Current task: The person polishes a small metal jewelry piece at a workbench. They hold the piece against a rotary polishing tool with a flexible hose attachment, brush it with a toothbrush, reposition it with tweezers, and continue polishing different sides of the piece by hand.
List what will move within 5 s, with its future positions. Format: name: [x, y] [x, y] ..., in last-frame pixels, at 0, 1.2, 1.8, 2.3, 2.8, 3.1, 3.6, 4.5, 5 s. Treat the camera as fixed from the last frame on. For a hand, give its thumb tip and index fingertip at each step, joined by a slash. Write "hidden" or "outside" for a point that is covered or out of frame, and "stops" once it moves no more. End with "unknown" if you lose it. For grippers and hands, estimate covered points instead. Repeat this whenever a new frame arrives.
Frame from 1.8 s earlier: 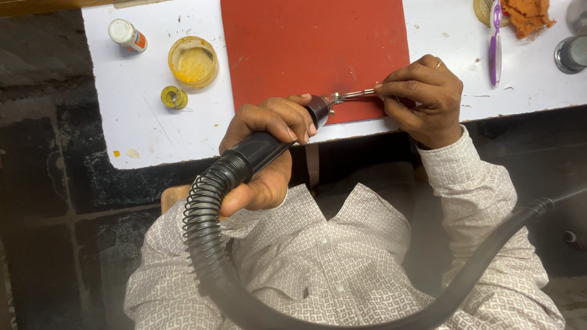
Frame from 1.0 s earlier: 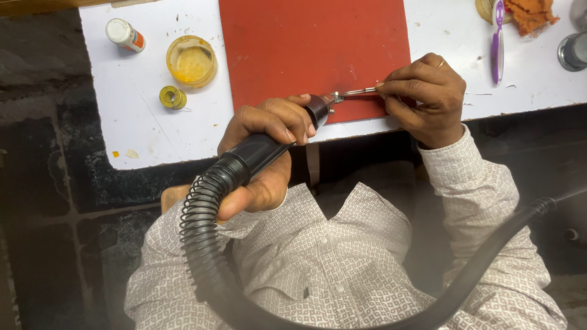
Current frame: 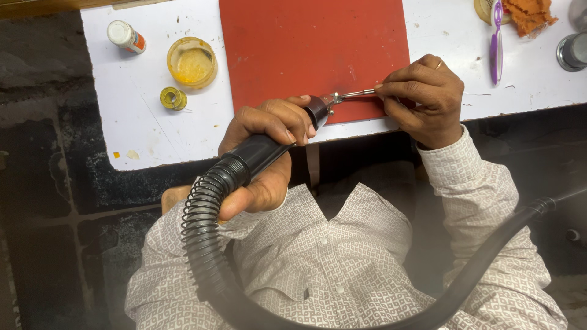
black hot air gun with hose: [264, 148] [264, 148] [263, 148] [263, 147] [234, 157] [108, 240] [4, 289] [122, 210] [198, 164]
metal tweezers: [371, 91] [371, 91] [370, 91] [370, 91] [381, 74] [284, 104] [290, 85] [302, 50] [361, 71]
left hand: [217, 223]/[281, 139] [215, 223]/[280, 138] [214, 221]/[278, 138] [215, 221]/[279, 139] [216, 231]/[237, 162] [130, 326]/outside outside [175, 256]/[159, 257] [209, 182]/[211, 187]
right hand: [384, 89]/[381, 87] [384, 89]/[381, 87] [381, 90]/[379, 86] [383, 90]/[379, 87] [394, 78]/[390, 73] [293, 106]/[289, 101] [207, 61]/[203, 63] [314, 57]/[311, 44] [368, 76]/[368, 65]

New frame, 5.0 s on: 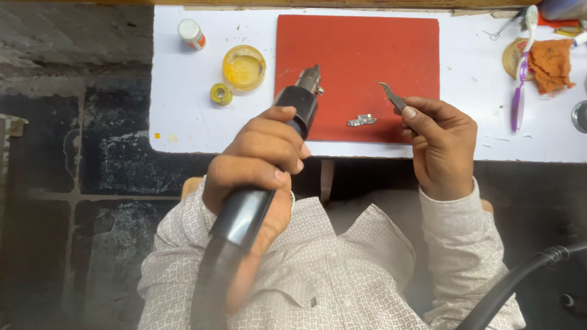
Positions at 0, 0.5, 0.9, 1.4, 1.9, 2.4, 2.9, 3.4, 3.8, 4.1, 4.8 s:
black hot air gun with hose: [268, 156] [126, 212] [87, 234] [106, 224] [262, 171] [298, 157] [300, 158] [304, 162] [307, 151] [311, 143] [321, 135]
metal tweezers: [399, 104] [353, 93] [314, 84] [263, 72] [406, 124] [406, 127] [403, 127] [420, 117] [417, 102] [419, 104] [416, 114]
left hand: [276, 173]/[272, 178] [145, 289]/[135, 290] [99, 317]/[101, 311] [142, 281]/[120, 299] [242, 228]/[268, 184] [224, 260]/[302, 176] [296, 162]/[305, 169] [237, 249]/[309, 174] [219, 237]/[309, 154] [224, 219]/[317, 144] [238, 206]/[328, 134]
right hand: [405, 109]/[407, 100] [251, 72]/[241, 61] [240, 91]/[233, 81] [270, 75]/[269, 67] [409, 127]/[414, 122] [411, 129]/[413, 128] [408, 129]/[410, 128] [425, 123]/[430, 121] [426, 108]/[429, 101] [427, 108]/[428, 104] [427, 114]/[430, 110]

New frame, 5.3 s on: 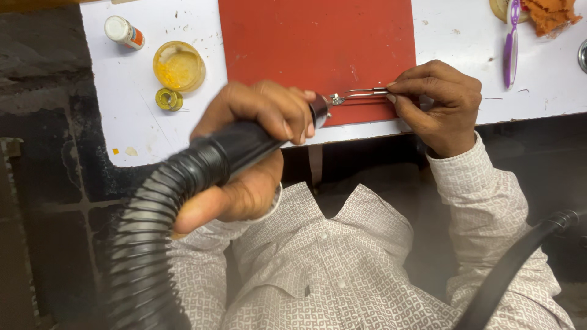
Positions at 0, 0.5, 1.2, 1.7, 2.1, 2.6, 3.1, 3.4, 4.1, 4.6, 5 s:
black hot air gun with hose: [254, 139] [370, 36] [344, 34] [349, 54] [352, 52] [359, 53] [358, 57] [363, 59] stops
metal tweezers: [381, 91] [394, 90] [394, 86] [393, 86] [393, 85] [392, 84] [394, 84] [392, 85] stops
left hand: [171, 239]/[276, 128] [318, 8]/[369, 49] [287, 24]/[345, 55] [281, 70]/[338, 63] [288, 71]/[345, 64] [300, 72]/[352, 65] [314, 76]/[353, 66] [322, 81]/[355, 69] [322, 87]/[353, 67] stops
right hand: [393, 89]/[394, 85] [406, 90]/[406, 83] [406, 89]/[406, 80] [403, 86]/[406, 79] [404, 84]/[406, 79] [403, 85]/[405, 78] [404, 84]/[407, 79] [405, 86]/[406, 79] [404, 85]/[406, 79] [404, 84]/[406, 79] [404, 89]/[404, 82]

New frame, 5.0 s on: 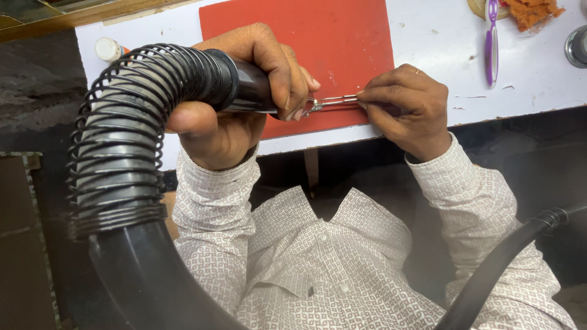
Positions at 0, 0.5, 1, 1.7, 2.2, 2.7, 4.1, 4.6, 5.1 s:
left hand: [173, 136]/[277, 90] [178, 137]/[279, 94] [180, 137]/[281, 94] [177, 141]/[282, 98] [175, 143]/[281, 97] [171, 149]/[278, 104] stops

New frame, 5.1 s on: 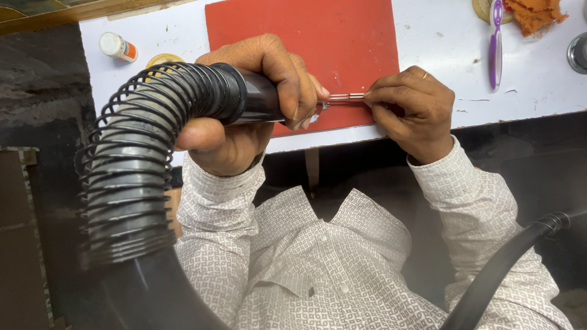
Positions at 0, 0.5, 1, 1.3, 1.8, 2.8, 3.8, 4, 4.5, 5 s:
black hot air gun with hose: [263, 98] [263, 97] [262, 95] [260, 95] [259, 95] [261, 97] [204, 166] [205, 165] [210, 162] [212, 160]
left hand: [176, 154]/[283, 106] [177, 147]/[285, 104] [181, 143]/[285, 100] [177, 141]/[282, 100] [177, 140]/[282, 100] [185, 141]/[282, 102] [215, 209]/[240, 163] [221, 206]/[241, 163] [228, 207]/[246, 157] [222, 191]/[248, 152]

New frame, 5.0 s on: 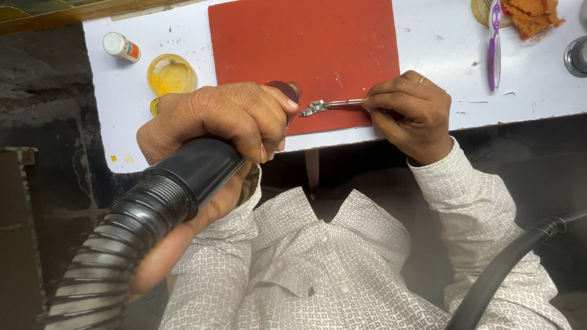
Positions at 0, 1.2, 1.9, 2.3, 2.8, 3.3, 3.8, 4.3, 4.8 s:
black hot air gun with hose: [222, 149] [239, 138] [259, 112] [247, 106] [235, 101] [236, 99] [239, 100] [245, 103] [248, 104]
metal tweezers: [360, 102] [365, 90] stops
left hand: [233, 177]/[255, 144] [205, 197]/[270, 132] [181, 179]/[280, 114] [162, 175]/[268, 107] [151, 152]/[258, 101] [151, 149]/[258, 101] [155, 152]/[262, 101] [159, 158]/[267, 105] [162, 159]/[270, 105]
right hand: [370, 102]/[370, 101] [379, 93]/[376, 90] stops

